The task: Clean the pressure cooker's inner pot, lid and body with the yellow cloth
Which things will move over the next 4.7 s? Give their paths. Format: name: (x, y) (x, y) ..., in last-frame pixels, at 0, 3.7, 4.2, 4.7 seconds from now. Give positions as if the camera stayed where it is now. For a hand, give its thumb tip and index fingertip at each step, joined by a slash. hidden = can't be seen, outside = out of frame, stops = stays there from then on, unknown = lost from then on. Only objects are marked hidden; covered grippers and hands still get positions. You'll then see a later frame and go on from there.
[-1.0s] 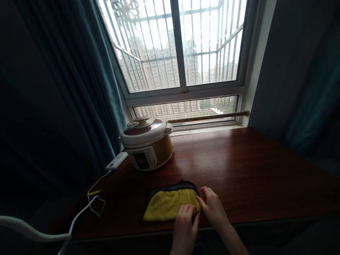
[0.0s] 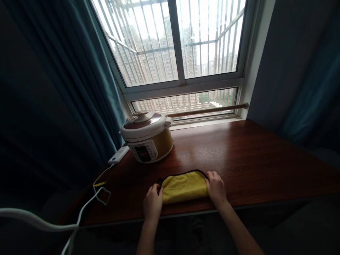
yellow cloth: (184, 187) hidden (221, 125) (223, 129)
pressure cooker body: (150, 145) (195, 144) stops
pressure cooker lid: (143, 123) (192, 120) stops
left hand: (160, 188)/(160, 188) (164, 124)/(166, 127) (166, 124)/(168, 128) (166, 126)/(167, 131)

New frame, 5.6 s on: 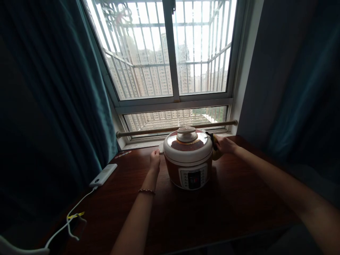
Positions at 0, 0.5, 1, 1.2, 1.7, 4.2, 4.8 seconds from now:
yellow cloth: (215, 147) (216, 152) (217, 147) (217, 148) (217, 147) (160, 210) (150, 209)
pressure cooker lid: (188, 142) (188, 142) (188, 142) (188, 142) (188, 143) (125, 194) (123, 204)
left hand: (159, 147)/(161, 151) (160, 148)/(161, 151) (161, 147)/(161, 151) (159, 143)/(160, 147) (201, 128)/(193, 128) (76, 224)/(94, 204) (102, 239)/(102, 233)
right hand: (215, 144)/(212, 138) (220, 139)/(217, 142) (217, 135)/(215, 138) (218, 136)/(216, 138) (219, 136)/(217, 138) (156, 198)/(151, 197) (148, 202)/(150, 202)

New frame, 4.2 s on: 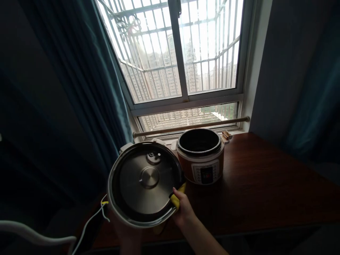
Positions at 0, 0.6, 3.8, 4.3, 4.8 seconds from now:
yellow cloth: (177, 198) (167, 198) (223, 134) (221, 139) (220, 137)
pressure cooker lid: (146, 183) (145, 193) stops
black inner pot: (199, 142) (199, 142) (199, 142) (198, 133) (197, 131)
left hand: (114, 203)/(124, 190) (131, 219)/(130, 215) (187, 149)/(184, 147) (183, 135)/(183, 138) (182, 130)/(182, 132)
right hand: (173, 188)/(168, 187) (165, 192)/(167, 193) (216, 123)/(218, 126) (212, 131)/(214, 129) (213, 125)/(216, 124)

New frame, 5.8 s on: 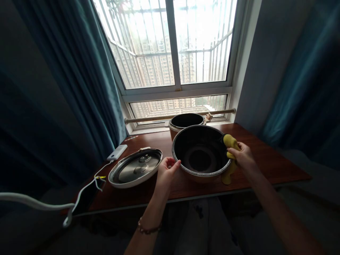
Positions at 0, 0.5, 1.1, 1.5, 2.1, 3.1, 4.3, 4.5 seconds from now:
yellow cloth: (229, 154) (221, 167) (219, 167) (226, 163) (208, 170) (202, 149) (208, 170) (201, 181)
black inner pot: (201, 153) (197, 167) (195, 167) (195, 167) (194, 164) (194, 166) stops
left hand: (180, 160)/(175, 161) (179, 175)/(175, 177) (179, 175)/(175, 177) (178, 176)/(171, 173) (186, 191)/(176, 168) (184, 186)/(183, 169) (185, 182)/(185, 170) (183, 182)/(182, 169)
right hand: (227, 148)/(230, 144) (218, 161)/(221, 157) (216, 160)/(218, 157) (230, 153)/(229, 153) (193, 177)/(199, 186) (203, 154)/(210, 154) (202, 176)/(209, 187) (195, 179)/(201, 189)

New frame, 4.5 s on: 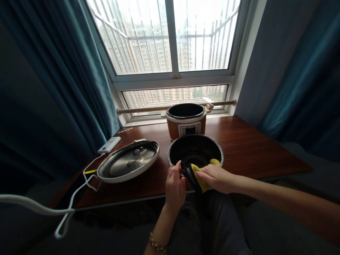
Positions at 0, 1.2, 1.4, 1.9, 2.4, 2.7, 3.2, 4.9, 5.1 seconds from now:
yellow cloth: (203, 175) (179, 165) (180, 162) (190, 148) (183, 161) (197, 174) (196, 173) (209, 162) (204, 179)
left hand: (183, 177)/(181, 162) (182, 166)/(178, 173) (179, 158)/(180, 160) (191, 146)/(196, 147) (183, 162)/(185, 162) (186, 174)/(188, 182) (197, 167)/(198, 174) (173, 160)/(170, 153) (172, 160)/(169, 153)
right hand: (196, 173)/(203, 184) (221, 161)/(217, 172) (223, 161)/(218, 172) (223, 161)/(218, 172) (221, 160)/(219, 173) (220, 160)/(219, 172) (205, 152)/(204, 163) (206, 165)/(203, 166) (203, 182)/(206, 181)

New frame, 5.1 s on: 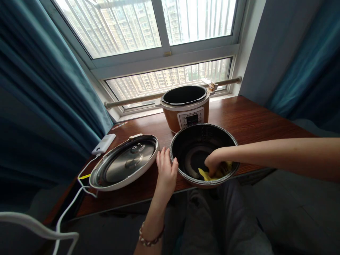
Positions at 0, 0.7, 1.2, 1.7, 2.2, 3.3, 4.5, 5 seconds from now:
yellow cloth: (214, 173) (214, 168) (197, 150) (196, 160) (205, 167) (205, 145) (204, 175) (284, 164)
left hand: (175, 159)/(170, 149) (211, 178)/(220, 183) (192, 161)/(197, 157) (201, 168)/(203, 161) (190, 169)/(195, 159) (204, 191)/(205, 175) (215, 206)/(198, 176) (245, 174)/(232, 166)
right hand: (213, 177)/(217, 175) (210, 188)/(207, 184) (211, 184)/(209, 182) (212, 183)/(209, 182) (215, 182)/(207, 176) (207, 150)/(206, 152) (205, 184)/(203, 183) (303, 166)/(291, 158)

